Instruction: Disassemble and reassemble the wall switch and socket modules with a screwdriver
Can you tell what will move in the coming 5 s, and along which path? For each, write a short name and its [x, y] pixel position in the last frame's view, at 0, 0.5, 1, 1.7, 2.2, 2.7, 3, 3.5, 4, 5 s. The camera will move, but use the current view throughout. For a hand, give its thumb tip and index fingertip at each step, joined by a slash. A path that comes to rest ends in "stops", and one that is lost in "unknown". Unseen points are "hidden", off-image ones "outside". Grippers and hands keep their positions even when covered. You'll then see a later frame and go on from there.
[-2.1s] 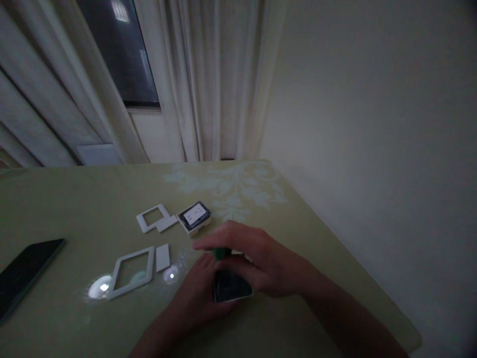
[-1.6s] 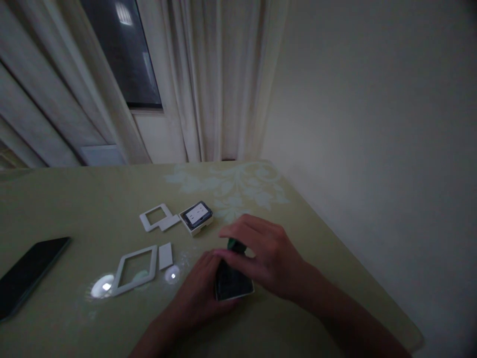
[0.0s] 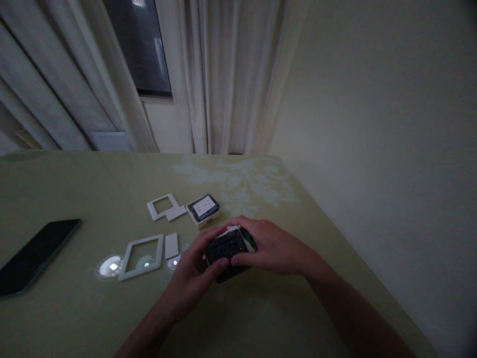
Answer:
green-handled screwdriver: [249, 238] [258, 237] [261, 238] [261, 238] [261, 240] [261, 242] [261, 242] [255, 244] [287, 236] [267, 236]
left hand: [228, 257]/[227, 229] [227, 257]/[222, 228] [217, 256]/[211, 227] [220, 258]/[214, 227] [219, 261]/[213, 228] [219, 262]/[213, 229] [221, 262]/[213, 230] [225, 261]/[215, 232] [224, 242]/[220, 235] [230, 248]/[227, 241]
right hand: [233, 264]/[224, 233] [244, 254]/[225, 223] [245, 258]/[226, 217] [244, 252]/[226, 226] [247, 257]/[226, 225] [246, 260]/[226, 226] [247, 261]/[225, 227] [243, 258]/[223, 231] [325, 188]/[319, 226] [288, 190]/[285, 218]

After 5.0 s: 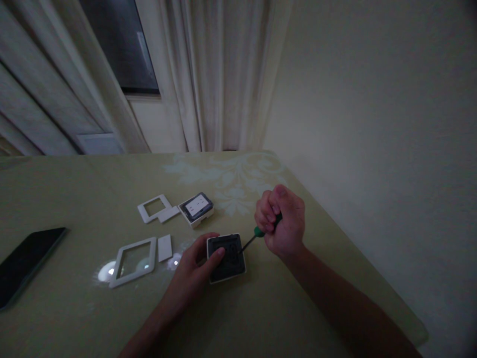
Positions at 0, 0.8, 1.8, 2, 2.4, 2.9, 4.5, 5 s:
green-handled screwdriver: [259, 233] [260, 230] [244, 226] [244, 223] [252, 235] [241, 246] hidden hidden
black switch module with white rim: [226, 258] [226, 258] [223, 252] [220, 251] [227, 268] [227, 266] [229, 266] [236, 268]
left hand: [224, 246]/[222, 240] [224, 246]/[221, 239] [218, 241]/[216, 239] [215, 240]/[215, 238] [225, 256]/[224, 248] [233, 284]/[232, 246] [231, 295]/[230, 241] [233, 296]/[235, 247]
right hand: [277, 183]/[277, 212] [279, 180]/[278, 210] [253, 212]/[243, 217] [256, 199]/[250, 206] [262, 192]/[270, 218] [237, 199]/[246, 229] unknown

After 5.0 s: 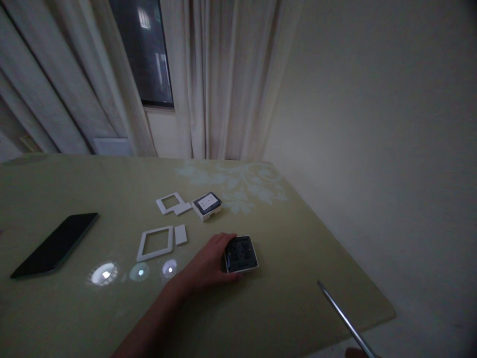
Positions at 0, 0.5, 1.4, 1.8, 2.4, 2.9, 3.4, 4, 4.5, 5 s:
green-handled screwdriver: hidden [267, 247] [245, 218] [246, 217] [248, 214] [251, 220] [249, 220] [247, 220] [267, 224] [280, 226]
left hand: [237, 277]/[239, 238] [242, 276]/[244, 240] [242, 278]/[243, 247] [241, 278]/[242, 245] [240, 277]/[242, 244] [240, 274]/[245, 244] [241, 271]/[244, 258] [243, 272]/[244, 250] [242, 270]/[243, 244] [224, 272]/[226, 236]

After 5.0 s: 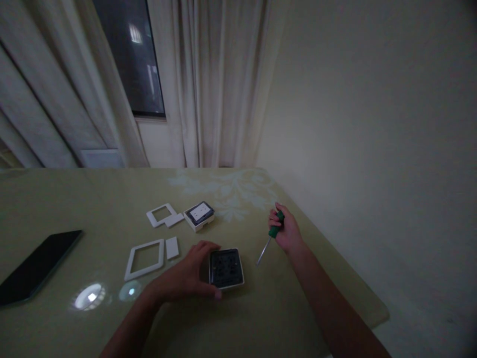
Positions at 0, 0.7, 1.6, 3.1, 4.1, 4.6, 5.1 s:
green-handled screwdriver: [273, 233] [255, 240] [250, 245] [262, 255] stops
white rocker plate: [172, 248] [210, 258] [219, 268] [220, 267] stops
left hand: [218, 285]/[219, 246] [208, 266]/[210, 246] [222, 282]/[226, 261] [222, 251]/[226, 252] stops
right hand: [272, 198]/[274, 210] [251, 242]/[245, 222] [250, 249]/[240, 229] unknown

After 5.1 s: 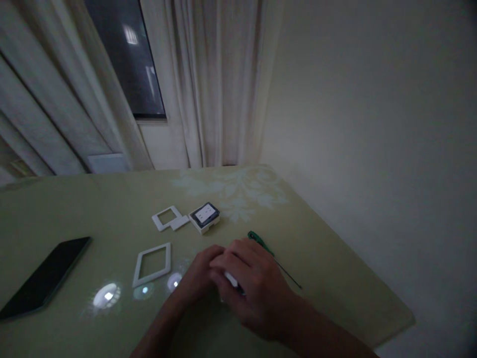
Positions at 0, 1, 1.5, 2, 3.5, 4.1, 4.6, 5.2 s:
white rocker plate: [180, 223] [180, 223] [180, 223] [180, 223] [180, 223] [183, 222] [188, 231] [245, 267]
right hand: [214, 275]/[212, 275] [232, 291]/[225, 279] [234, 285]/[226, 277] [234, 287]/[226, 281] [230, 292]/[227, 288] [235, 314]/[225, 258] [242, 261]/[238, 238] [241, 262]/[236, 255]

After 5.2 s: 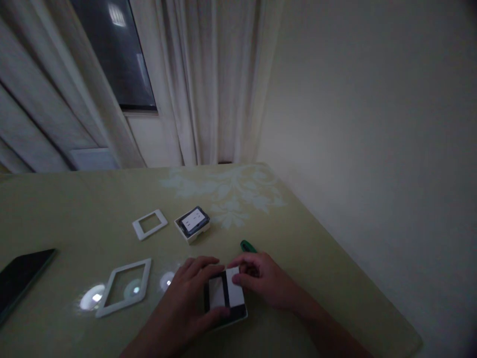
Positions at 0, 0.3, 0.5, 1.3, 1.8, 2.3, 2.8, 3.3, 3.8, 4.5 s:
left hand: [222, 301]/[226, 271] [224, 313]/[229, 273] [223, 314]/[227, 274] [221, 280]/[224, 272] [225, 279]/[225, 275] [225, 276]/[225, 275] [227, 276]/[226, 276] [220, 310]/[222, 273] [219, 284]/[223, 275] [220, 316]/[222, 275]
right hand: [231, 280]/[227, 269] [229, 287]/[226, 275] [228, 286]/[225, 277] [231, 323]/[221, 281] [232, 320]/[223, 280] [234, 321]/[223, 279] [233, 321]/[222, 282] [232, 320]/[224, 272] [233, 321]/[226, 277] [230, 326]/[224, 276]

